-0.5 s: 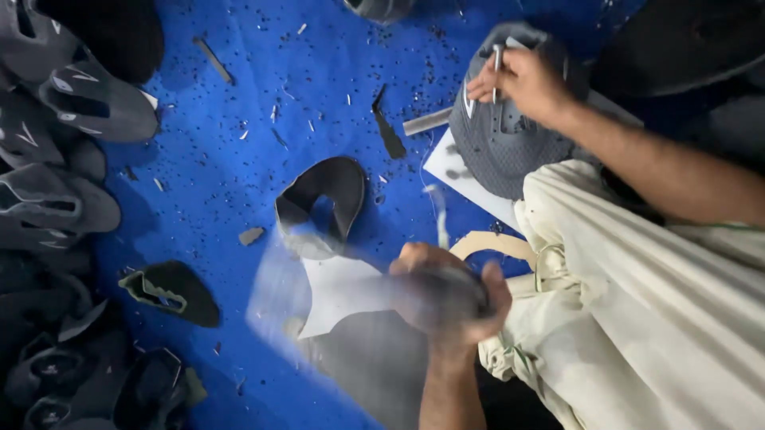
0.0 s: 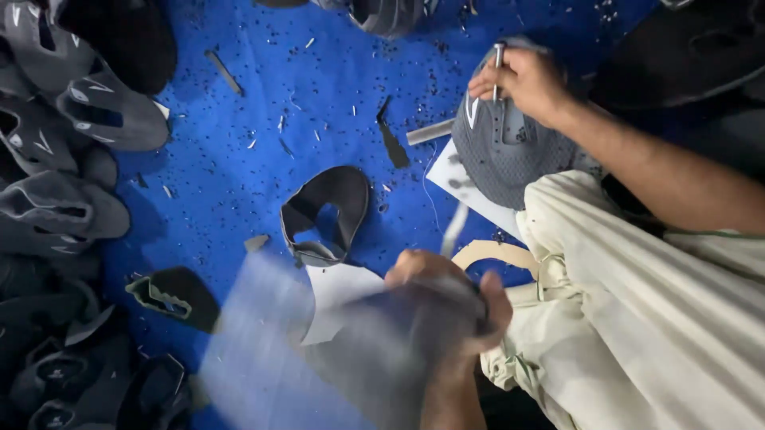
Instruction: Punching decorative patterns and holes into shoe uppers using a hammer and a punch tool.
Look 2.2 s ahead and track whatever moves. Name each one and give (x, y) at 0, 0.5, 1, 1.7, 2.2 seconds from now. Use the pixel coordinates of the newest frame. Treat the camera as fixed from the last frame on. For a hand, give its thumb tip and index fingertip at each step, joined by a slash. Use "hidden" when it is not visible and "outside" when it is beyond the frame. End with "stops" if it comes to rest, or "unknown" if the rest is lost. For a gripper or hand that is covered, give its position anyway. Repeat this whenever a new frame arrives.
flat metal hammer bar with cloth-wrapped handle: (365, 334) (405, 213) (454, 243) (453, 309) (453, 309)
thin metal punch: (498, 72) (501, 55) (534, 43) (581, 39) (543, 97)
gray mesh shoe upper with white logo: (512, 134) (512, 134) (512, 134) (509, 164) hidden
dark curled shoe upper: (325, 215) (325, 215) (325, 215) (325, 215) (306, 207)
left hand: (490, 262)/(444, 261) (479, 256)/(437, 250) (484, 275)/(459, 263) (455, 144)/(438, 121) (332, 247)/(325, 233)
right hand: (486, 67)/(481, 77) (492, 43)/(486, 56) (530, 34)/(519, 40) (572, 38)/(561, 49) (535, 105)/(523, 112)

